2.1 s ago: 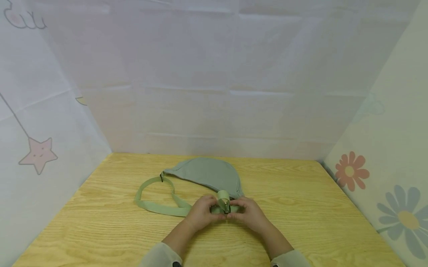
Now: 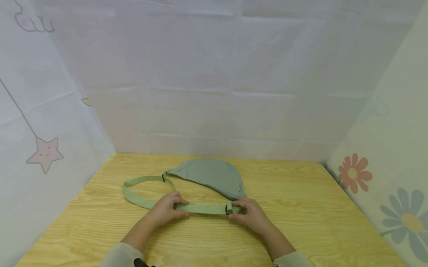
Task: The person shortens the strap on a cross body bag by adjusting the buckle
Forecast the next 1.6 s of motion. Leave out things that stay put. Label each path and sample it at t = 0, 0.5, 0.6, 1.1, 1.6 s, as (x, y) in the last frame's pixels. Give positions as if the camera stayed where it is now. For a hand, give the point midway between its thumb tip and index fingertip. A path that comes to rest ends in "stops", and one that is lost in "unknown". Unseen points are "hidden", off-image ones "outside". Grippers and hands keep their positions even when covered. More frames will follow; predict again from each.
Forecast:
green crossbody bag strap: (199, 209) (195, 209) (195, 209) (193, 212) (192, 213)
left hand: (193, 211) (186, 211) (184, 210) (178, 209) (170, 184)

